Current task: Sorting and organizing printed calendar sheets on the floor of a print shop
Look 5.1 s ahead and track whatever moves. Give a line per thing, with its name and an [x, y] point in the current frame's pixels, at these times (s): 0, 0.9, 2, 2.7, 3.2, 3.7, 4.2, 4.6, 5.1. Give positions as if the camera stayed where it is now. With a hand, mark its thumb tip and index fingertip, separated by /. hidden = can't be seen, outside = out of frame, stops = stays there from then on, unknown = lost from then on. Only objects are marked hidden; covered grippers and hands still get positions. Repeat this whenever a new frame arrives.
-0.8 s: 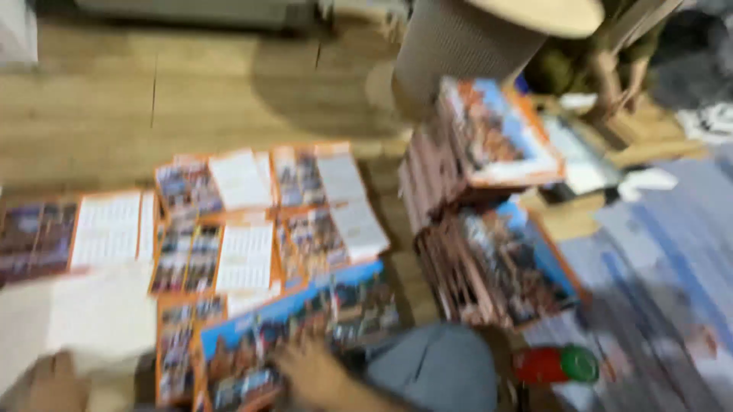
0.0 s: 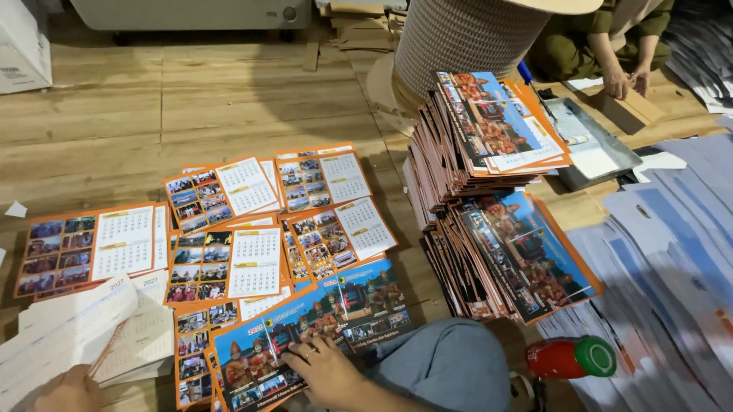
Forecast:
bunch of calendar sheets with blue cover: [277, 348] [281, 347] [356, 270] [265, 363] [302, 329] [287, 325] [427, 268] [529, 248] [520, 248]
white planner sheet: [66, 338] [75, 347] [229, 351] hidden hidden hidden hidden hidden hidden
left hand: [84, 380]/[87, 373] [89, 373]/[96, 363] [263, 377]/[257, 360] [220, 358]/[215, 355] [241, 355]/[240, 344] [235, 344]/[229, 357] [250, 343]/[244, 326] [245, 341]/[238, 324] [253, 322]/[242, 301]
right hand: [298, 384]/[283, 354] [306, 382]/[284, 354] [354, 305]/[356, 296] [289, 409]/[278, 366] [359, 310]/[362, 301] [349, 322]/[349, 315] [478, 290]/[487, 274] [535, 294]/[594, 289] [364, 282]/[367, 257]

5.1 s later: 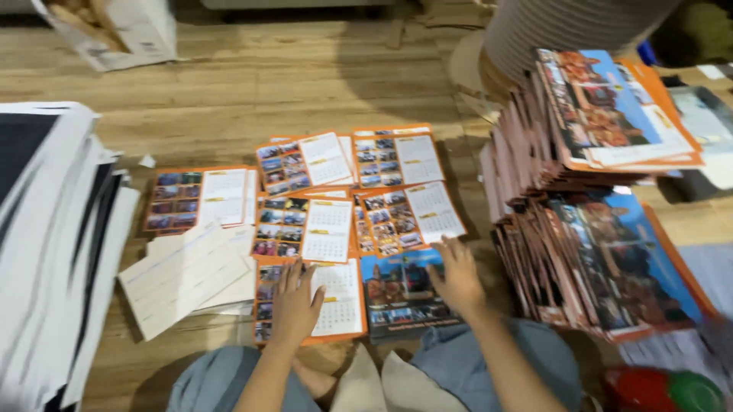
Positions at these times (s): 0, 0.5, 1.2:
white planner sheet: [183, 278] [183, 278] [207, 268]
left hand: [323, 289]/[315, 268] [269, 252]/[249, 237] [364, 311]/[356, 275]

